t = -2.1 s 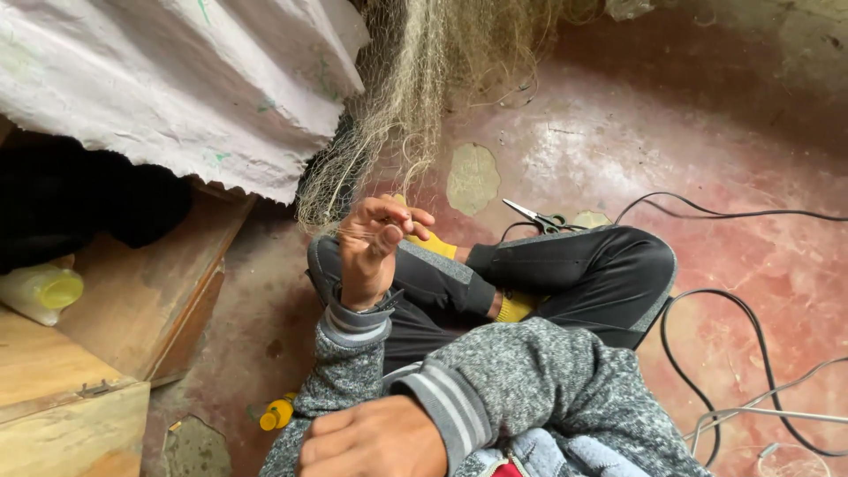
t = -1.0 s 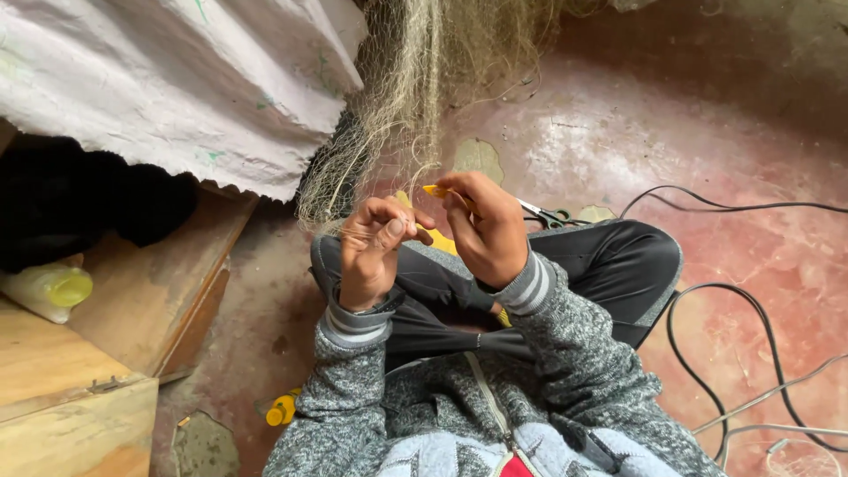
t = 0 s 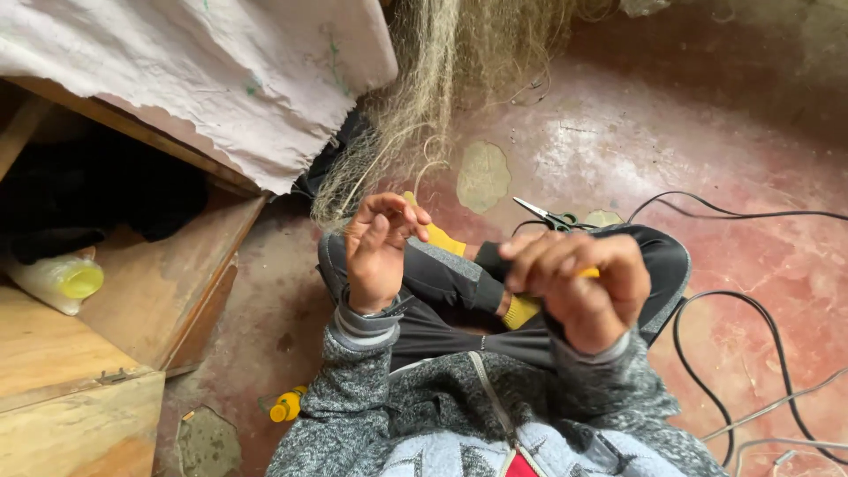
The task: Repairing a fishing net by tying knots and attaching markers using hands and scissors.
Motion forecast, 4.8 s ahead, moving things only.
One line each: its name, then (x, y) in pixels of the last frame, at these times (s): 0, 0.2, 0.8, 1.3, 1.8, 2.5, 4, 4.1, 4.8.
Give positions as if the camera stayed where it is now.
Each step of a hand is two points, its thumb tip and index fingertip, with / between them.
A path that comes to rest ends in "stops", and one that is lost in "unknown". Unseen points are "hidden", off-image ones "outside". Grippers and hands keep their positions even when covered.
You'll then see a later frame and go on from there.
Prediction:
yellow netting needle: (588, 272) (530, 202) (516, 268) (497, 328) (517, 285) (525, 286) (461, 366) (478, 357) (462, 225)
pale fishing net: (431, 82) (432, 86) (429, 79) (419, 94) (407, 95) (398, 98) (406, 105) (405, 104) (421, 93)
left hand: (384, 217)/(399, 208) (376, 224)/(391, 202) (364, 236)/(377, 203) (369, 247)/(374, 206) (361, 257)/(367, 219) (346, 257)/(357, 214) (355, 269)/(375, 236) (349, 267)/(372, 233) (341, 237)/(366, 207)
right hand: (575, 274)/(569, 271) (504, 202)/(503, 179) (486, 271)/(475, 274) (474, 324)/(460, 323) (512, 289)/(493, 275) (515, 285)/(489, 269) (455, 352)/(433, 348) (463, 352)/(442, 348) (437, 228)/(434, 228)

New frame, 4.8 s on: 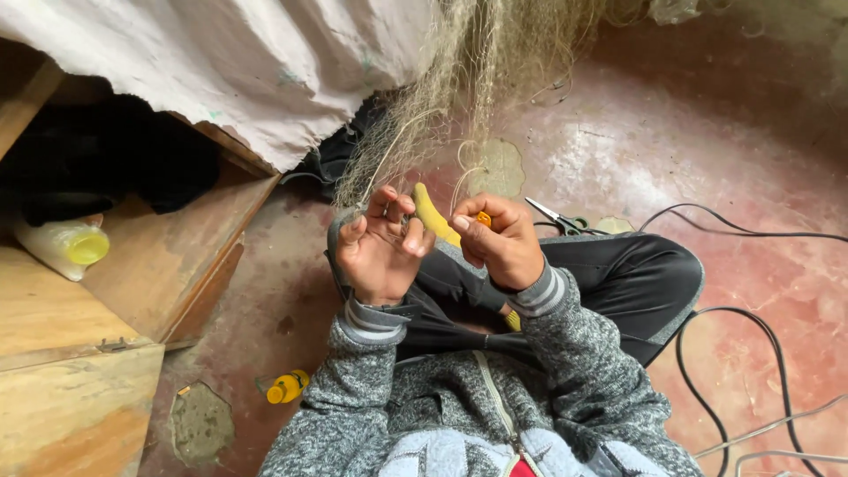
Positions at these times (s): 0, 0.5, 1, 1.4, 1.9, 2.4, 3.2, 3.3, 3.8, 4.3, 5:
yellow netting needle: (482, 220) (514, 269) (542, 296) (539, 305) (531, 324) (572, 267) (506, 198) (509, 199) (503, 202) (518, 241) (470, 369)
pale fishing net: (453, 82) (445, 83) (468, 63) (488, 46) (493, 42) (484, 47) (468, 63) (469, 62) (469, 62) (463, 52) (456, 56)
left hand: (360, 223)/(388, 194) (364, 217)/(391, 187) (418, 153)/(429, 143) (428, 146)/(436, 146) (435, 146)/(443, 146) (397, 157)/(422, 143) (393, 156)/(414, 143) (398, 155)/(420, 145) (400, 162)/(421, 184) (395, 173)/(414, 196) (390, 183)/(413, 195)
right hand: (457, 221)/(454, 221) (489, 255)/(483, 231) (519, 282)/(507, 276) (517, 297)/(507, 291) (506, 311)/(494, 307) (549, 259)/(536, 250) (481, 192)/(475, 194) (485, 194)/(479, 196) (478, 199)/(475, 201) (493, 229)/(483, 215) (462, 354)/(439, 339)

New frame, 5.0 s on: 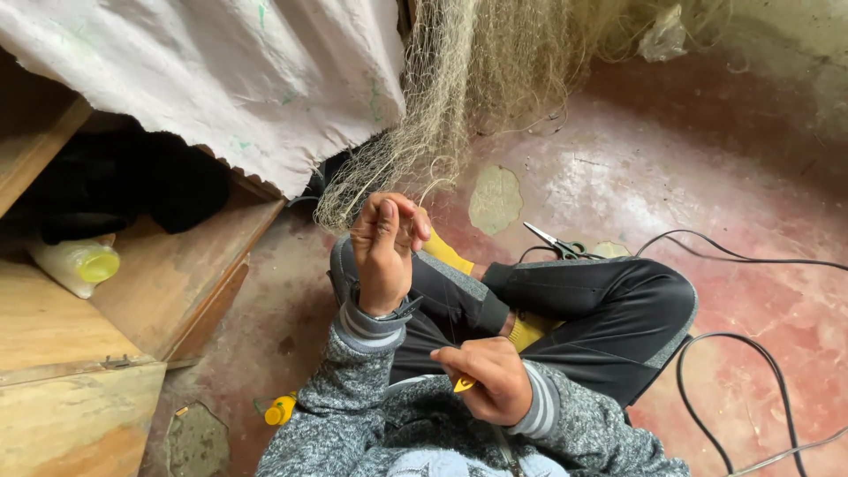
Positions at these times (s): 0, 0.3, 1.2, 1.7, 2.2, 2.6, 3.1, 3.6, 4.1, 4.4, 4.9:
yellow netting needle: (464, 384) (448, 394) (421, 443) (473, 130) (396, 171) (388, 185) (402, 177) (415, 170) (411, 173) stops
pale fishing net: (450, 90) (453, 92) (449, 89) (426, 85) (418, 83) (420, 87) (418, 92) (419, 96) (422, 98) stops
left hand: (389, 204)/(410, 215) (413, 228)/(417, 206) (411, 227)/(410, 212) (358, 190)/(374, 186) (370, 189)/(382, 189) (391, 189)/(399, 182) (387, 182)/(399, 183) (382, 186)/(395, 193) (383, 191)/(396, 194) stops
right hand: (456, 369)/(434, 355) (444, 386)/(420, 370) (421, 437)/(391, 421) (497, 127)/(477, 127) (408, 172)/(398, 166) (397, 178)/(391, 169) (439, 166)/(418, 165) (429, 172)/(414, 169) (422, 172)/(410, 169) stops

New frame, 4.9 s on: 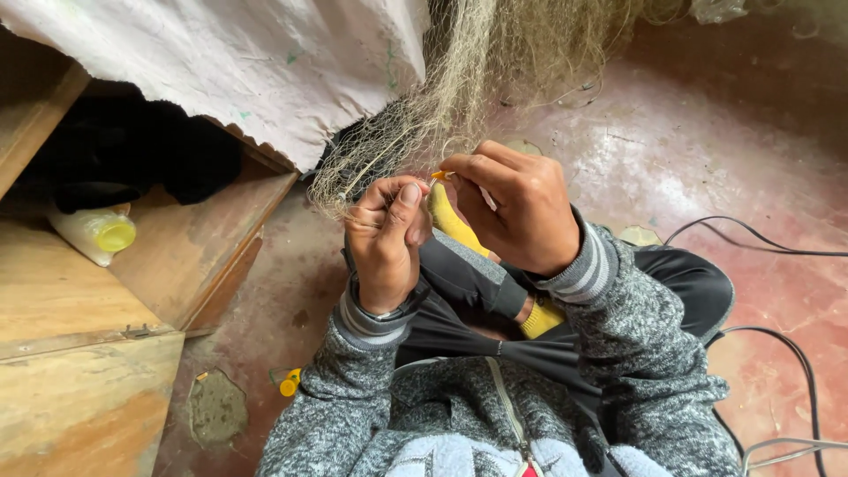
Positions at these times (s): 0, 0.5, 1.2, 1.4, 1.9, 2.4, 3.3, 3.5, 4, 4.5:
yellow netting needle: (443, 175) (442, 178) (441, 187) (450, 189) (433, 199) (507, 208) hidden hidden hidden hidden
left hand: (410, 192)/(424, 194) (409, 194)/(423, 197) (411, 194)/(426, 193) (413, 196)/(428, 195) (419, 199)/(429, 190) (400, 188)/(418, 194) (379, 189)/(391, 202) (380, 193)/(391, 205) (380, 197)/(391, 207) (380, 199)/(398, 214)
right hand: (452, 176)/(441, 173) (454, 178)/(440, 174) (455, 186)/(441, 184) (454, 190)/(442, 184) (444, 204)/(421, 183) (547, 238)/(554, 225) (523, 295)/(502, 292) (506, 301)/(483, 297) (466, 298)/(440, 294) (480, 349)/(451, 344)

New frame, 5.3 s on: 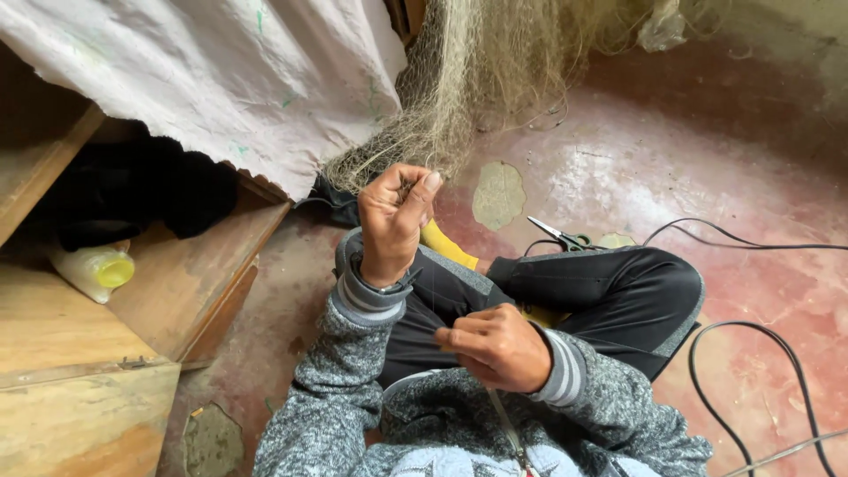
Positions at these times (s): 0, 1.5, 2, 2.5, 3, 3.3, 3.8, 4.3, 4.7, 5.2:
yellow netting needle: hidden (477, 188) (578, 188) (656, 179) (569, 196) (477, 183) (504, 194) (502, 200) (510, 202) (595, 182)
pale fishing net: (461, 80) (441, 81) (440, 82) (429, 84) (434, 84) (445, 76) (459, 70) (464, 76) (467, 74) (450, 77)
left hand: (434, 172)/(435, 186) (381, 175)/(401, 185) (385, 198)/(399, 194) (375, 204)/(393, 200) (363, 209)/(382, 228) (375, 194)/(390, 210) (388, 170)/(410, 158) (400, 190)/(412, 203) (402, 200)/(413, 212) (392, 207)/(406, 211)
right hand: (457, 341)/(437, 338) (460, 185)/(456, 187) (580, 177)/(587, 168) (657, 188)/(658, 185) (564, 201)/(563, 188) (455, 186)/(448, 186) (480, 194)/(478, 195) (480, 199)/(477, 200) (487, 200)/(482, 199) (584, 190)/(580, 180)

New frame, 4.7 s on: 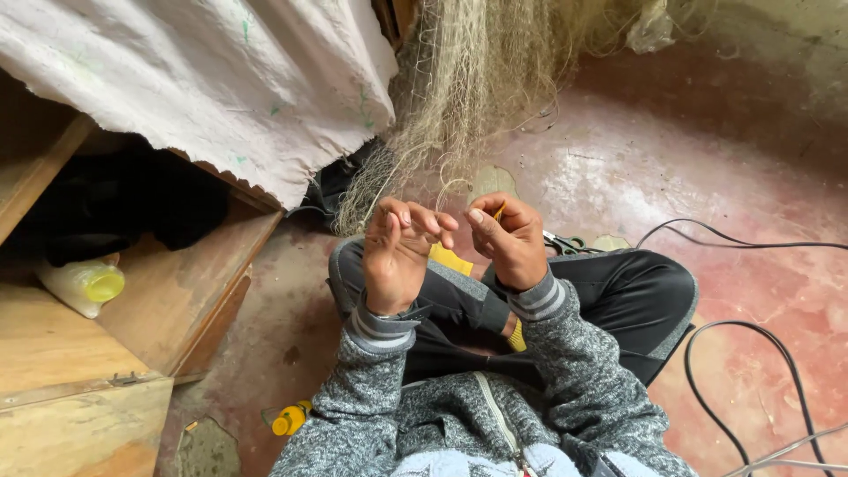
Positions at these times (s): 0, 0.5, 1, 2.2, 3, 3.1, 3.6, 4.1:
yellow netting needle: (498, 213) (580, 193) (429, 165) (444, 169) (369, 303) (379, 296) (423, 264) (459, 239)
pale fishing net: (450, 90) (433, 93) (420, 83) (423, 86) (444, 90) (446, 90) (448, 94) (440, 97)
left hand: (390, 215)/(401, 227) (379, 223)/(394, 226) (381, 232)/(398, 235) (384, 239)/(401, 242) (396, 232)/(408, 238) (394, 231)/(409, 236) (413, 242)/(421, 242) (392, 229)/(403, 242)
right hand: (475, 212)/(471, 211) (571, 201)/(566, 192) (441, 159)/(419, 150) (442, 164)/(437, 160) (357, 369)/(350, 363) (356, 439)/(334, 426) outside/(378, 474) (472, 250)/(449, 243)

